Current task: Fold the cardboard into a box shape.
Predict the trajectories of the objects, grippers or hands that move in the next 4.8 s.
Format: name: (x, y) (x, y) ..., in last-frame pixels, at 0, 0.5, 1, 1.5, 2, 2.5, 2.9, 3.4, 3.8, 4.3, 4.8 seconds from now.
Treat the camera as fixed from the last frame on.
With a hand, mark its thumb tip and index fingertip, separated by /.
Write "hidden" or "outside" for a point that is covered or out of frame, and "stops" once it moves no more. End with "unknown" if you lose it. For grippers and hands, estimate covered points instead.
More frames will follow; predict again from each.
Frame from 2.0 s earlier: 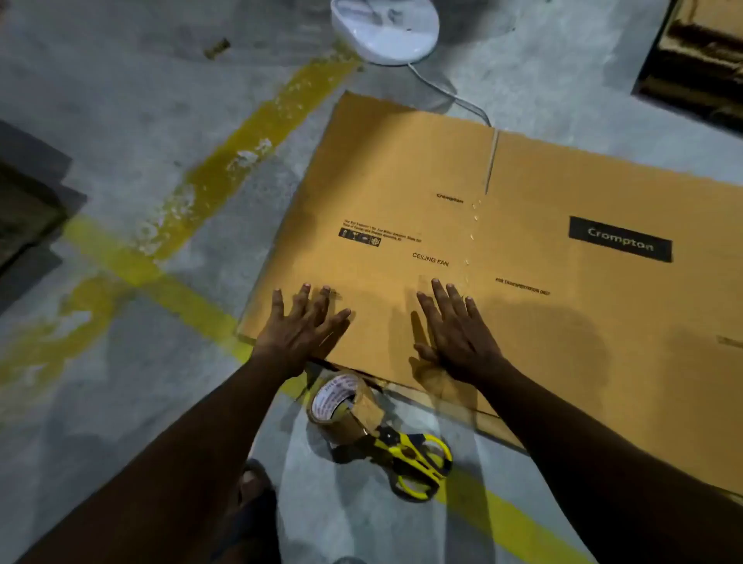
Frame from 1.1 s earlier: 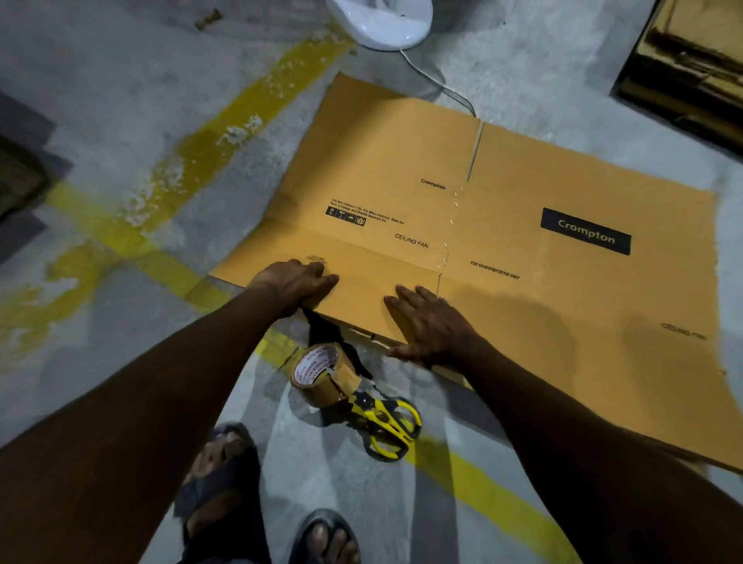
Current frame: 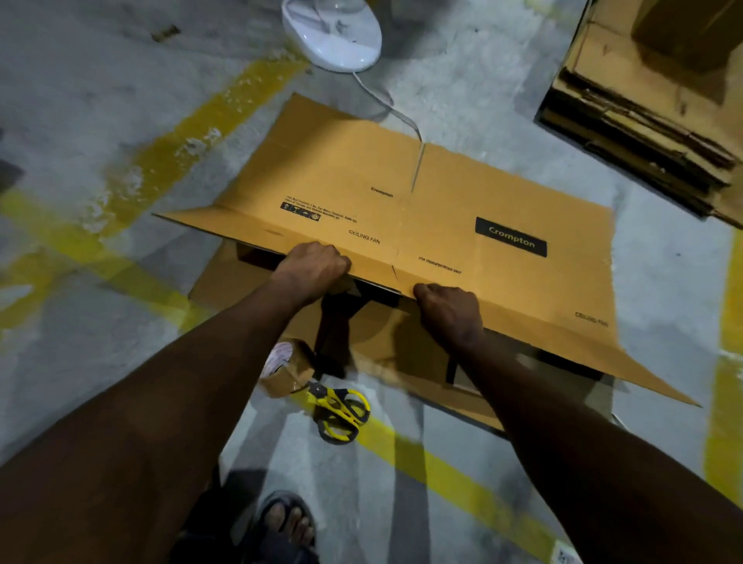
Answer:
brown Crompton cardboard box: (430, 238) (316, 202) hidden hidden hidden hidden hidden hidden hidden hidden hidden
left hand: (323, 273)/(333, 265) outside unknown
right hand: (424, 301)/(420, 290) (276, 218)/(255, 198) unknown

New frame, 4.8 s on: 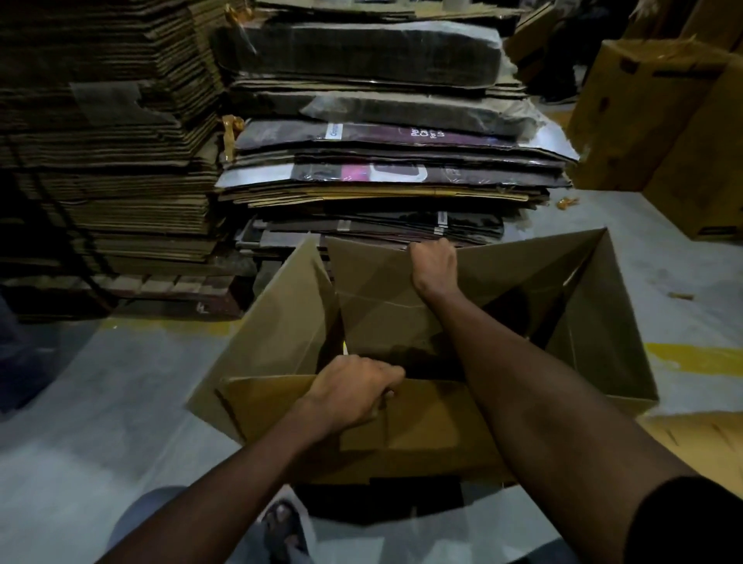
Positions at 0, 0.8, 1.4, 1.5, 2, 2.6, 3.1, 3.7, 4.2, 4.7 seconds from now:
brown Crompton cardboard box: (424, 361) (436, 372) (367, 331) (369, 324) (386, 371) (400, 377) (403, 387) (411, 390) (407, 411) (407, 406)
left hand: (396, 389)/(402, 390) (406, 421)/(415, 414) (269, 326)/(273, 318) (271, 333)/(279, 320) (293, 406)/(297, 397) (318, 442)/(329, 424) (336, 432)/(345, 418) (354, 421)/(365, 412) (378, 470)/(389, 465) (344, 444)/(348, 437)
right hand: (423, 257)/(416, 255) (459, 265)/(459, 259) (470, 257)/(462, 251) (464, 269)/(459, 264) (461, 308)/(454, 306) (460, 313)/(452, 310) (458, 321)/(449, 320) (479, 332)/(476, 325) (431, 332)/(428, 319) (450, 332)/(451, 318)

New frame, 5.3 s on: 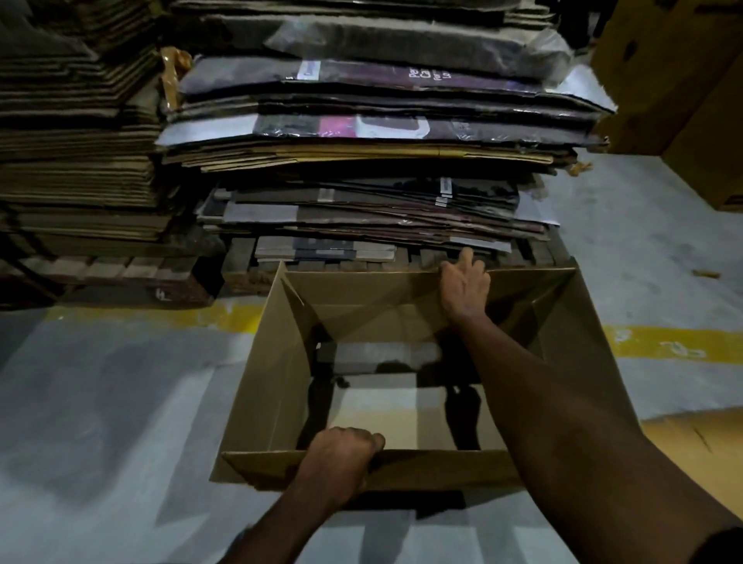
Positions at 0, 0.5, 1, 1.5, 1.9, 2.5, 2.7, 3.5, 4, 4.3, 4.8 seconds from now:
brown Crompton cardboard box: (406, 378) (428, 386) (427, 422) (434, 428) (428, 421) (415, 407) (422, 401) (426, 382) (436, 400) (426, 389) (417, 386)
left hand: (372, 457)/(374, 451) (274, 404)/(259, 353) (254, 472)/(230, 419) (251, 473)/(244, 430) (247, 448)/(243, 448) (260, 426)/(251, 415) (269, 383)/(262, 359) (339, 387)/(332, 355) (372, 470)/(357, 410) (351, 555)/(358, 447) (370, 430)/(349, 412)
right hand: (442, 285)/(445, 272) (421, 361)/(425, 339) (450, 486)/(450, 479) (556, 531)/(555, 465) (620, 444)/(639, 419) (586, 423)/(616, 373) (470, 348)/(480, 302) (400, 294)/(409, 257) (526, 368)/(540, 356) (484, 426)/(494, 410) (494, 405)/(508, 411)

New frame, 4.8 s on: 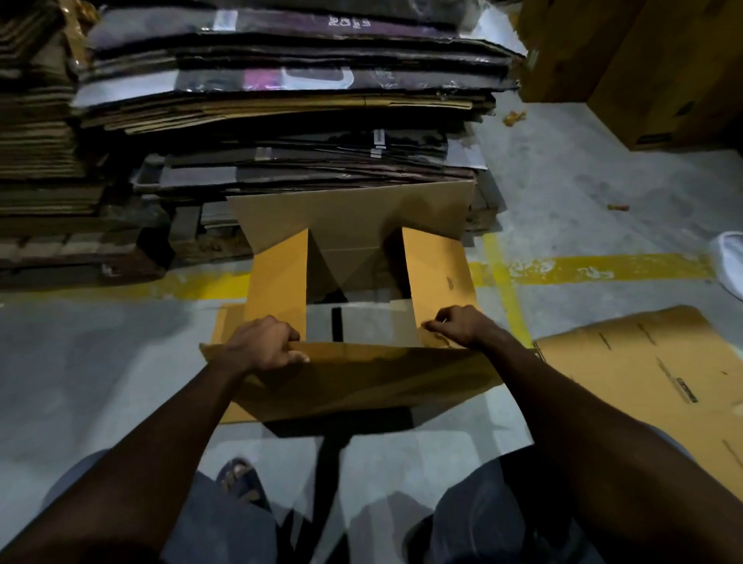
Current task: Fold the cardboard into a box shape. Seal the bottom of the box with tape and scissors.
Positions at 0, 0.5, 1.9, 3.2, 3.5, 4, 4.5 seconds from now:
brown Crompton cardboard box: (354, 314) (357, 317) (365, 305) (367, 323) (361, 326) (350, 325) (377, 323)
left hand: (313, 352)/(296, 342) (291, 377)/(293, 381) (315, 329)/(285, 275) (300, 352)/(252, 329) (308, 334)/(276, 305) (401, 323)/(387, 292) (559, 386)/(574, 361)
right hand: (420, 321)/(435, 327) (411, 328)/(424, 330) (322, 316)/(328, 316) (381, 320)/(380, 301) (435, 307)/(447, 288) (484, 304)/(490, 285) (594, 418)/(603, 411)

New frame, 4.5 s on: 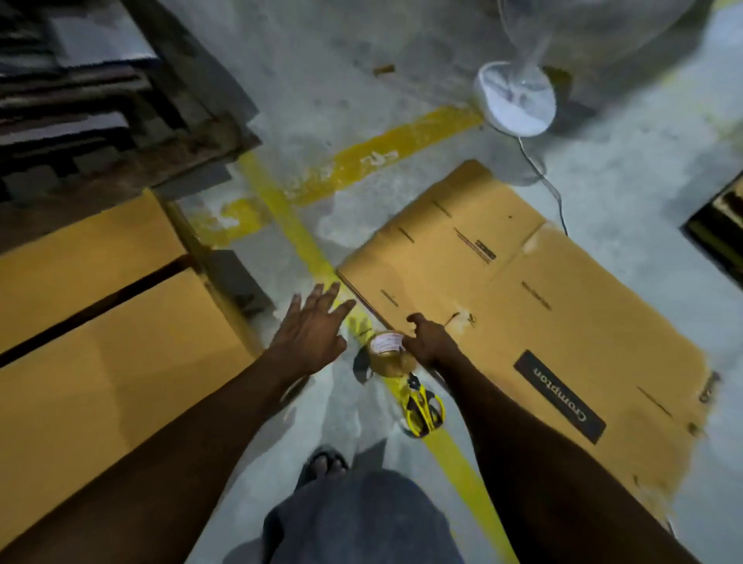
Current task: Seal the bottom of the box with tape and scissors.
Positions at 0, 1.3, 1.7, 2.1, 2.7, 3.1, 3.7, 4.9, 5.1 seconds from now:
roll of brown packing tape: (390, 354) outside outside outside outside outside outside outside outside
yellow and black scissors: (418, 402) (23, 316) outside outside outside outside outside outside outside
left hand: (342, 335)/(350, 293) outside outside outside outside outside outside outside outside
right hand: (400, 340)/(411, 323) outside outside outside outside outside outside outside outside

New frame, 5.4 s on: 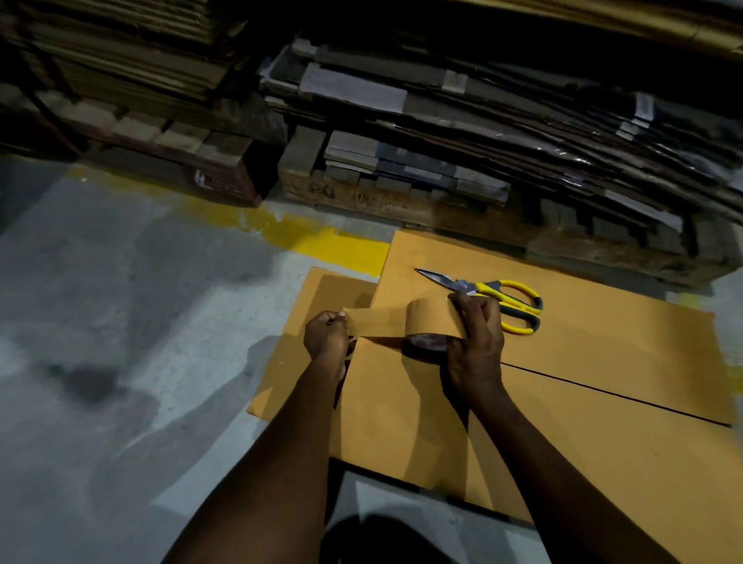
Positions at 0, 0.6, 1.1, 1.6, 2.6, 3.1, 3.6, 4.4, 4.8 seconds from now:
roll of brown packing tape: (435, 322) (438, 327) (459, 337) (645, 386) outside outside outside outside outside
left hand: (340, 313)/(349, 322) (357, 334)/(329, 329) (408, 364)/(389, 309) (529, 401)/(512, 344) (577, 418)/(554, 357) (614, 432)/(602, 372) (631, 441)/(601, 374) (686, 466)/(674, 400) (728, 471)/(709, 409)
right hand: (448, 326)/(450, 296) (454, 333)/(460, 298) (463, 343)/(478, 306) (609, 385)/(639, 339) outside (736, 450)/outside outside outside outside

